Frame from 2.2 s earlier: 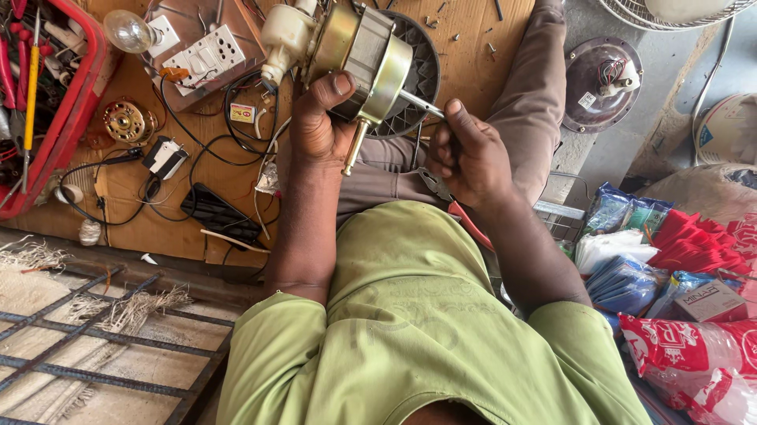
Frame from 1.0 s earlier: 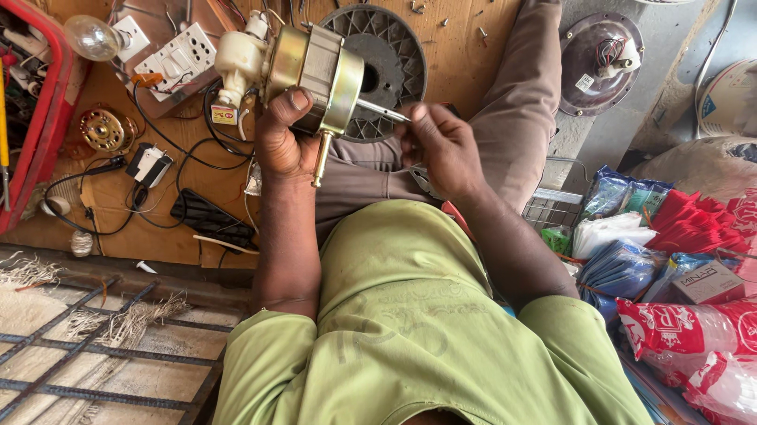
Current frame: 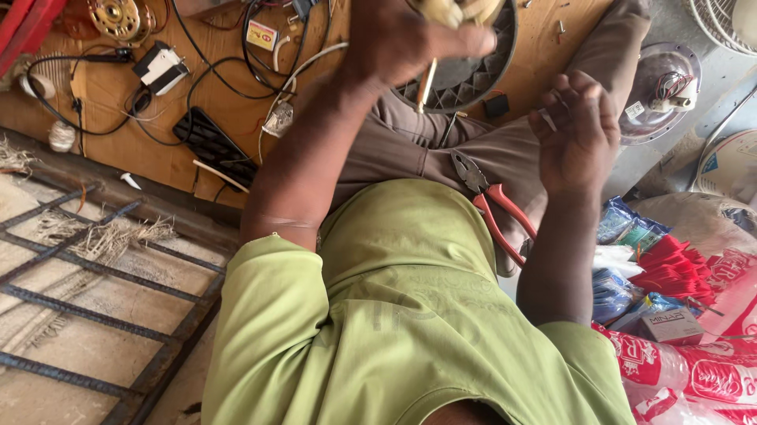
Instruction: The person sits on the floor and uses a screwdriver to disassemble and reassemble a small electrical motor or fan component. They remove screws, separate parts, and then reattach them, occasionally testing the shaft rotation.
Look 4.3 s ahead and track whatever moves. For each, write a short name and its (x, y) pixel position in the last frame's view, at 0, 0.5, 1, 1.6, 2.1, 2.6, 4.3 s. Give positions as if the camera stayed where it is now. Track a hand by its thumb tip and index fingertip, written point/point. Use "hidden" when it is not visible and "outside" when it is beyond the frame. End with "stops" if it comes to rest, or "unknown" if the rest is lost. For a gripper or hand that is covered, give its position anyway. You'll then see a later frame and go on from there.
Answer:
metal fan motor with plastic gearbox: (406, 19) (424, 12) stops
right hand: (590, 89)/(578, 78) outside (598, 37)/(601, 45) (577, 54)/(581, 51) (491, 64)/(497, 55) (465, 91)/(472, 84) (448, 119)/(452, 114)

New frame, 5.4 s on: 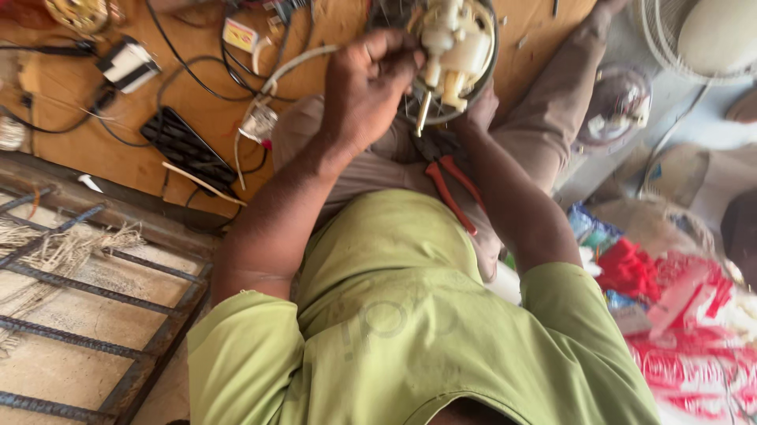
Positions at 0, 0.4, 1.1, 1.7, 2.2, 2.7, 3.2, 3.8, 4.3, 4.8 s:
metal fan motor with plastic gearbox: (452, 50) (458, 38) (459, 30) (461, 27) (464, 37) (464, 26) stops
red-handled screwdriver: hidden (534, 56) (691, 11) (476, 42) (466, 50) (418, 64) (415, 87) (440, 56) (413, 66) (417, 69)
right hand: (464, 79)/(475, 70) (493, 77)/(512, 59) (728, 42)/outside (491, 61)/(555, 4) (469, 55)/outside (439, 57)/(447, 12) (425, 126)/(423, 91) (470, 60)/outside (453, 51)/outside (438, 70)/(455, 11)

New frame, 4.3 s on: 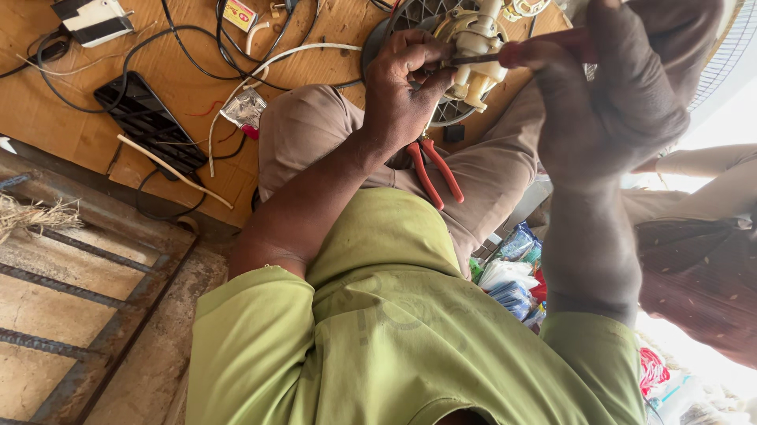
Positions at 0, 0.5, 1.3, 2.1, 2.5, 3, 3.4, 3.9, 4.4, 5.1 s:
red-handled screwdriver: (526, 53) (534, 55) (518, 54) (524, 46) (528, 52) (526, 46) (517, 47) (501, 69) (516, 49) (511, 76)
left hand: (456, 74)/(452, 54) (457, 74)/(453, 51) (453, 74)/(450, 53) (494, 110)/(413, 22) (496, 89)/(411, 16) (498, 90)/(458, 25) (499, 90)/(466, 29) (496, 82)/(472, 38) (498, 86)/(465, 39) (497, 97)/(452, 39)
right hand: (566, 45)/outside (540, 62)/outside (559, 60)/outside (544, 45)/outside (540, 41)/outside (533, 42)/outside (515, 49)/outside (500, 66)/(554, 13) (514, 41)/outside (507, 74)/(550, 34)

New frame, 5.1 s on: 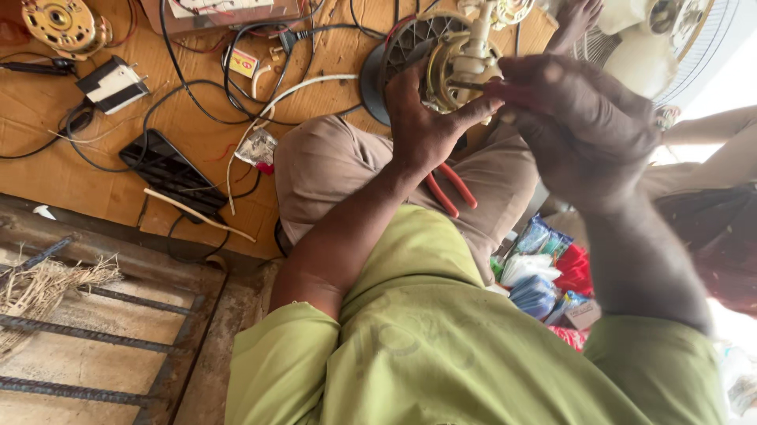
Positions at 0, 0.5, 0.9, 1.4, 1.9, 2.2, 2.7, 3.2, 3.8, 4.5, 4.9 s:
metal fan motor with plastic gearbox: (465, 71) (469, 71) (496, 40) (488, 25) (483, 20) (489, 14) (500, 100) (538, 65) (491, 84) (496, 102) (490, 106)
red-handled screwdriver: (511, 93) (578, 105) outside hidden hidden hidden outside (606, 117) (614, 141) (628, 182) (628, 182)
left hand: (497, 99)/(444, 47) (496, 96)/(467, 52) (488, 97)/(510, 61) (481, 95)/(485, 77) (476, 75)/(474, 71) (488, 59)/(484, 61) (523, 112)/(541, 45) (541, 107)/(542, 26) (481, 49)/(480, 43) (496, 81)/(493, 62) (501, 92)/(499, 63)
right hand: (507, 88)/(547, 53) (514, 80)/(532, 67) (554, 125)/(547, 96) (616, 45)/(574, 87) (572, 5)/(548, 48) outside/(573, 24) (611, 62)/(600, 25) (569, 100)/(546, 102) (531, 153)/(527, 148) (518, 160)/(497, 163) (498, 157)/(482, 159)

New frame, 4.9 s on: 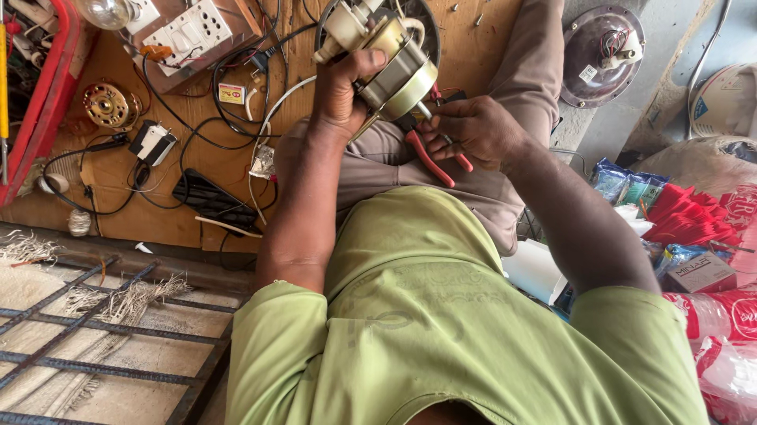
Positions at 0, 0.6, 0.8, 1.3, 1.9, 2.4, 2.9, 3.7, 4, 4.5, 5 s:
metal fan motor with plastic gearbox: (390, 73) (383, 72) (383, 109) (381, 120) (390, 102) (388, 61) (357, 58) (350, 21) (359, 38) (386, 53) (383, 33)
red-handled pliers: (426, 148) (426, 148) (426, 148) (426, 148) (426, 148) (426, 148) (421, 140) (550, 110) (670, 68) (548, 82) (443, 74)
left hand: (374, 59)/(372, 30) (363, 60)/(370, 34) (360, 85)/(383, 53) (354, 91)/(372, 54) (363, 71)/(382, 33) (362, 27)/outside (263, 29)/(316, 13) (308, 30)/outside (307, 34)/outside (317, 23)/(343, 10) (327, 16)/outside
right hand: (434, 118)/(425, 124) (440, 117)/(427, 121) (423, 159)/(405, 166) (409, 174)/(397, 180) (431, 155)/(420, 164) (432, 112)/(425, 111) (411, 149)/(425, 137) (461, 125)/(472, 63) (480, 115)/(495, 54) (508, 150)/(561, 52) (455, 157)/(467, 72)

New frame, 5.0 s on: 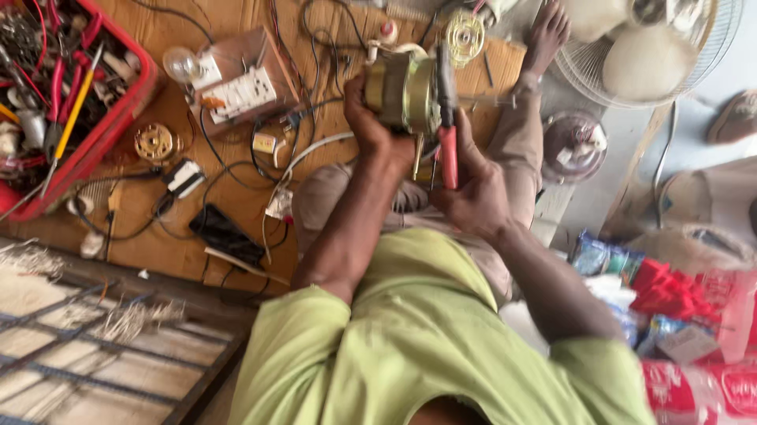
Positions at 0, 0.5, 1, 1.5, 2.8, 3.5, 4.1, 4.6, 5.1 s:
metal fan motor with plastic gearbox: (402, 92) (393, 86) (400, 104) (402, 107) (403, 106) (405, 112) (403, 116) (408, 135) (438, 104)
red-handled pliers: (447, 128) (503, 170) (470, 237) stops
left hand: (361, 77)/(388, 66) (351, 70)/(376, 63) (370, 72)/(386, 71) (372, 77)/(385, 74) (368, 77)/(383, 75) (369, 84)/(383, 86) (366, 92)/(379, 92) (393, 101)/(403, 94) (408, 78)/(406, 65)
right hand: (454, 193)/(466, 127) (487, 232)/(485, 187) (488, 175)/(494, 162) (468, 141)/(466, 151) (465, 142)/(456, 149) (470, 138)/(462, 165) (456, 152)/(448, 161) (436, 176)/(424, 178) (458, 137)/(452, 135)

